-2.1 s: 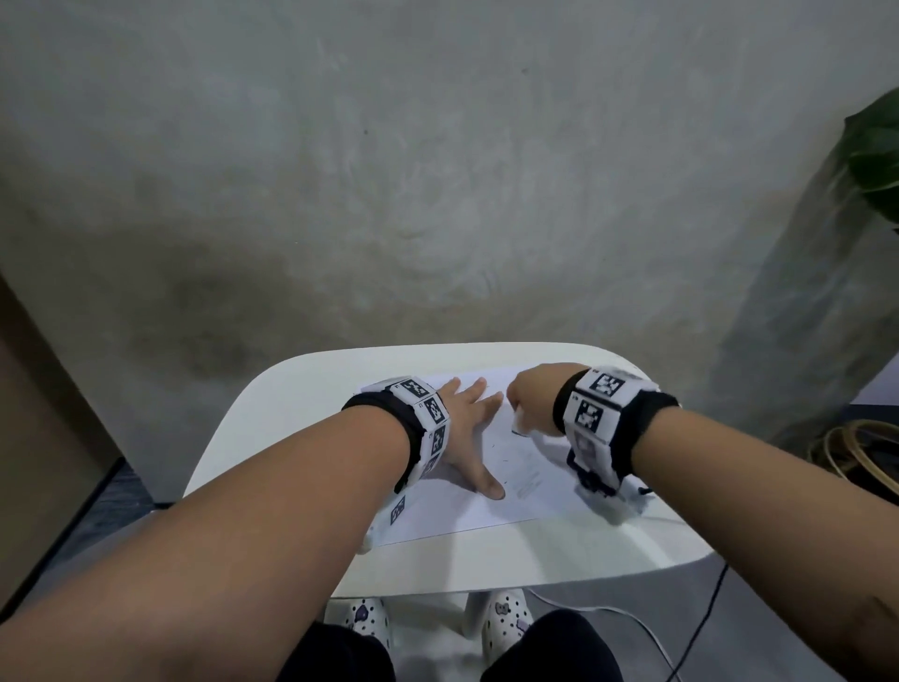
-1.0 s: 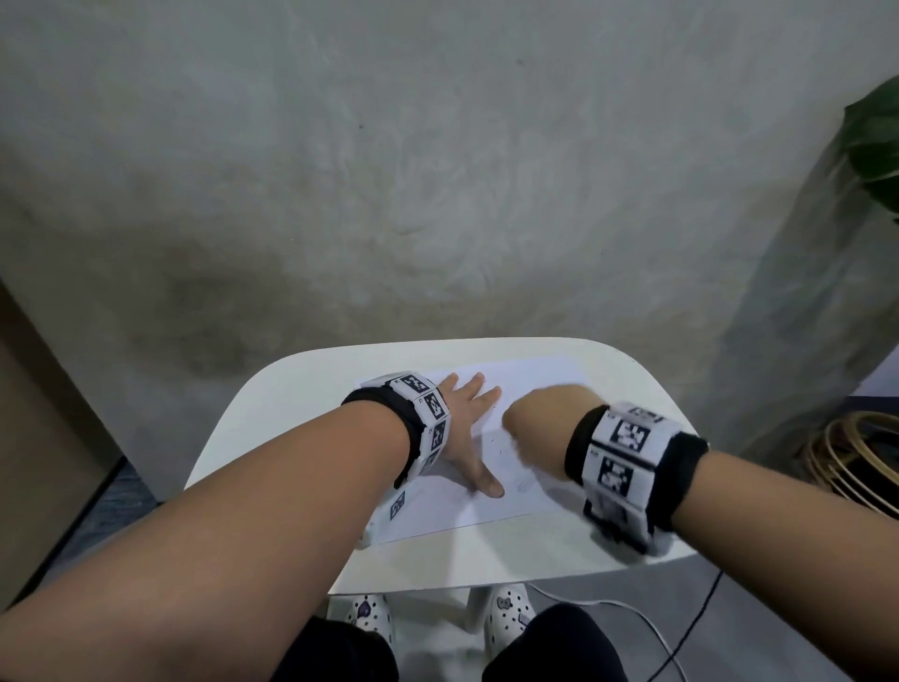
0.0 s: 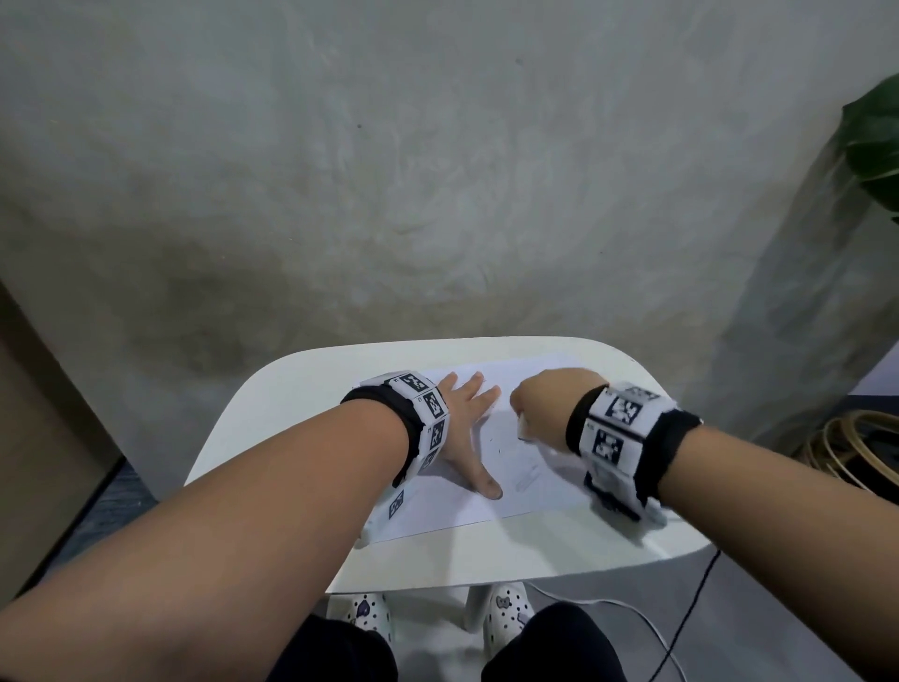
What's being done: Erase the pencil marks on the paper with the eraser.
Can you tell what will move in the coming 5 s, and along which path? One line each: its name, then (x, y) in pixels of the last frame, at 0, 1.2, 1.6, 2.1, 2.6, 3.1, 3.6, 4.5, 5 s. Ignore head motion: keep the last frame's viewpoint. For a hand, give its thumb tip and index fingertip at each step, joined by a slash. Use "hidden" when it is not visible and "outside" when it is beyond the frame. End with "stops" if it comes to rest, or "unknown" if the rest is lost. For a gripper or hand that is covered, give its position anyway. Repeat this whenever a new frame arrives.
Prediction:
small white eraser: (523, 433) (521, 480) (526, 471) (531, 461) (537, 450) (503, 457) (494, 366) hidden hidden
left hand: (492, 494)/(496, 384) (489, 499)/(494, 385) (489, 499)/(494, 385) (489, 496)/(496, 384) (489, 498)/(494, 385) (461, 483)/(454, 372) (430, 497)/(428, 382) (436, 473)/(425, 368) (435, 473)/(425, 369)
right hand: (524, 427)/(528, 424) (523, 468)/(530, 463) (536, 454)/(539, 458) (542, 446)/(548, 447) (535, 443)/(547, 442) (491, 459)/(500, 466) (492, 364)/(498, 371) (441, 382)/(441, 379) (443, 383)/(440, 372)

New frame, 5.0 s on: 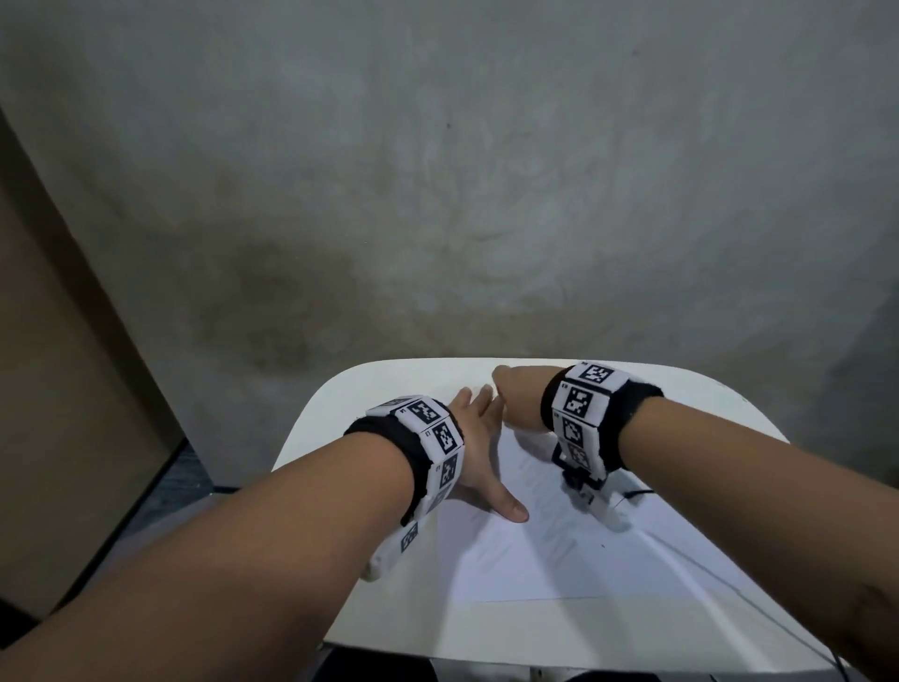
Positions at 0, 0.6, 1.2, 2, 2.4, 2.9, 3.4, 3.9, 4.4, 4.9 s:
small white eraser: hidden hidden hidden (543, 408) hidden hidden hidden (548, 413) (539, 423) (519, 448)
right hand: (523, 410)/(519, 397) (526, 404)/(529, 399) (543, 413)/(546, 405) (547, 410)/(549, 401) (510, 426)/(504, 420) (521, 427)/(518, 429) (544, 412)/(549, 413) (551, 412)/(556, 413) (541, 428)/(544, 421) (522, 444)/(526, 432)

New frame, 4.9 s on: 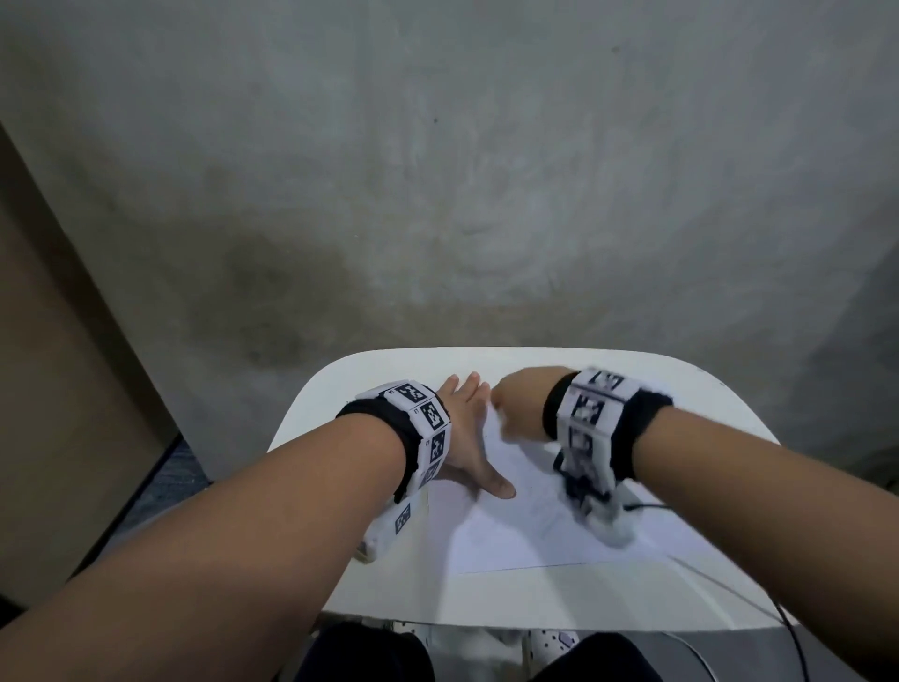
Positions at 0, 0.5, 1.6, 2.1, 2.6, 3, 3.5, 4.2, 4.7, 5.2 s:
small white eraser: (506, 432) (503, 441) (513, 444) (516, 444) (518, 445) (520, 445) (515, 474) (547, 420) (519, 466) (521, 442)
right hand: (508, 427)/(512, 416) (510, 433)/(514, 424) (526, 439)/(532, 432) (525, 450)/(518, 433) (526, 438)/(521, 426) (525, 447)/(528, 438) (528, 467)/(521, 450) (546, 424)/(554, 418) (541, 471)/(533, 457) (549, 461)/(538, 453)

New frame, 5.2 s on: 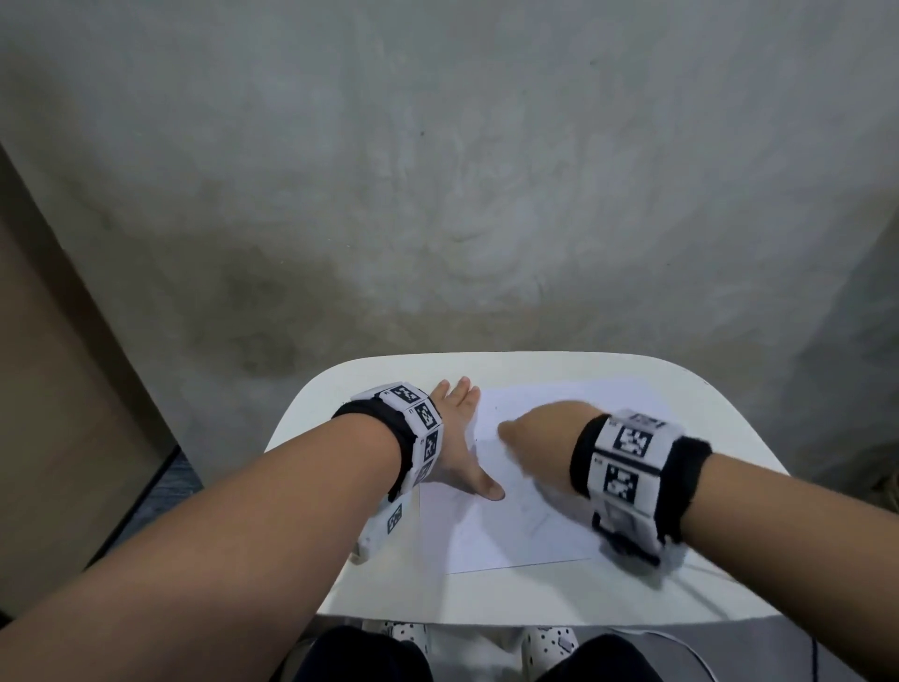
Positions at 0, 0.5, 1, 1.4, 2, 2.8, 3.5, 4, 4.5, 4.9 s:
small white eraser: (509, 444) (511, 423) (512, 403) (530, 422) (583, 403) (587, 403) (588, 405) (518, 404) hidden hidden
left hand: (497, 494)/(476, 383) (498, 493)/(475, 385) (498, 494)/(478, 385) (497, 497)/(475, 386) (498, 491)/(476, 383) (548, 488)/(501, 401) (576, 517)/(558, 424) (506, 495)/(493, 388) (506, 506)/(492, 390) (506, 506)/(491, 391)
right hand: (536, 462)/(526, 455) (537, 409)/(543, 408) (515, 412)/(518, 405) (537, 427)/(531, 422) (579, 406)/(596, 425) (578, 397)/(589, 424) (582, 405)/(588, 414) (519, 408)/(515, 400) (534, 420)/(541, 410) (527, 410)/(528, 400)

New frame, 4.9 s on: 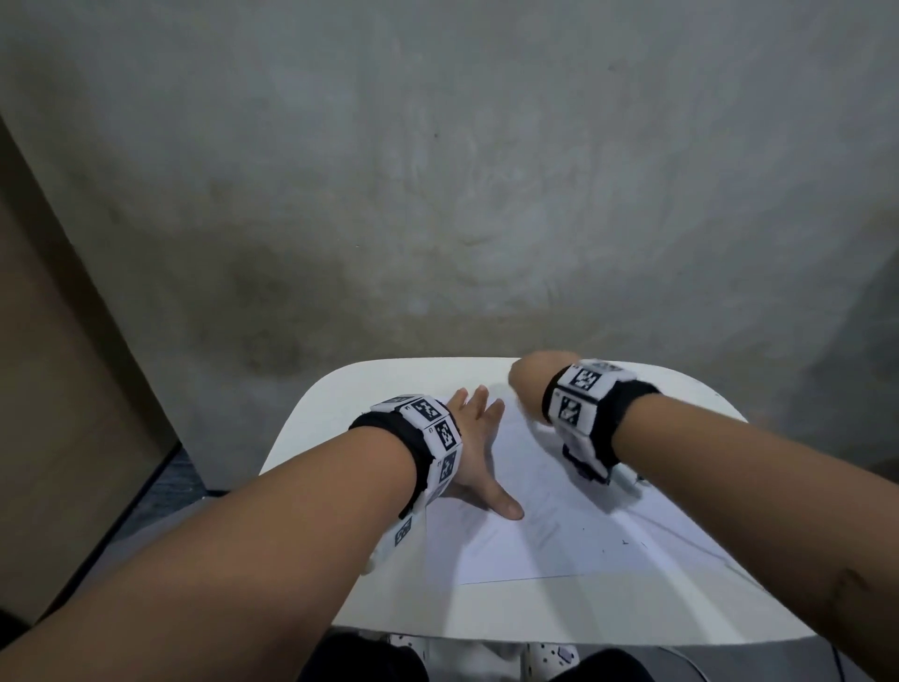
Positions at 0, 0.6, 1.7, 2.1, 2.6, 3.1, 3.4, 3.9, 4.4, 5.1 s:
small white eraser: hidden hidden hidden (552, 449) (556, 442) hidden hidden hidden (555, 490) (545, 525)
left hand: (514, 516)/(500, 398) (512, 515)/(502, 396) (517, 512)/(499, 396) (518, 511)/(498, 395) (514, 536)/(521, 412) (510, 541)/(519, 413) stops
right hand: (536, 418)/(537, 408) (512, 454)/(508, 436) (529, 468)/(530, 455) (545, 455)/(556, 442) (559, 443)/(562, 442) (523, 501)/(518, 481) (549, 522)/(532, 501) (561, 513)/(550, 497) (566, 504)/(560, 483) (553, 523)/(550, 506)

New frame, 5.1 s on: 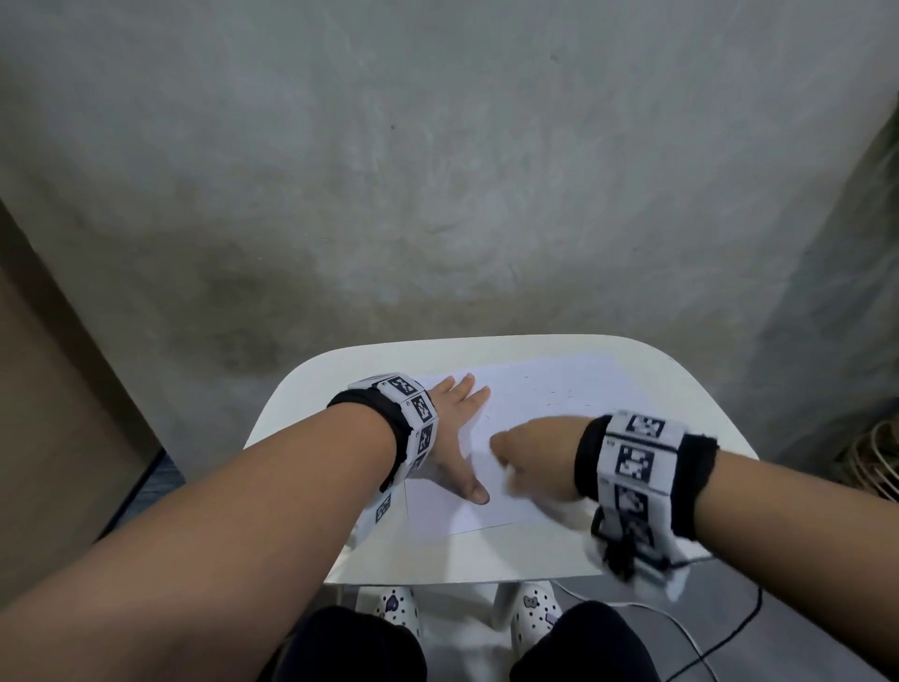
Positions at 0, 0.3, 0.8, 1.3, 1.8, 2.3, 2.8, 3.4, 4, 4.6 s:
small white eraser: (510, 482) (533, 455) (495, 459) (519, 441) (544, 423) (564, 398) (561, 400) (561, 399) (498, 380) (389, 368)
left hand: (479, 503)/(485, 385) (478, 501)/(485, 385) (480, 499)/(487, 384) (480, 501)/(487, 386) (477, 503)/(486, 386) (489, 461)/(448, 382) (439, 498)/(388, 415) (453, 502)/(413, 412) (445, 407)/(441, 362) (393, 371)/(393, 369)
right hand: (516, 479)/(515, 466) (535, 460)/(539, 450) (500, 453)/(505, 443) (509, 462)/(508, 452) (545, 426)/(561, 428) (558, 397)/(575, 413) (554, 397)/(572, 411) (556, 397)/(574, 415) (495, 389)/(507, 394) (446, 423)/(453, 368)

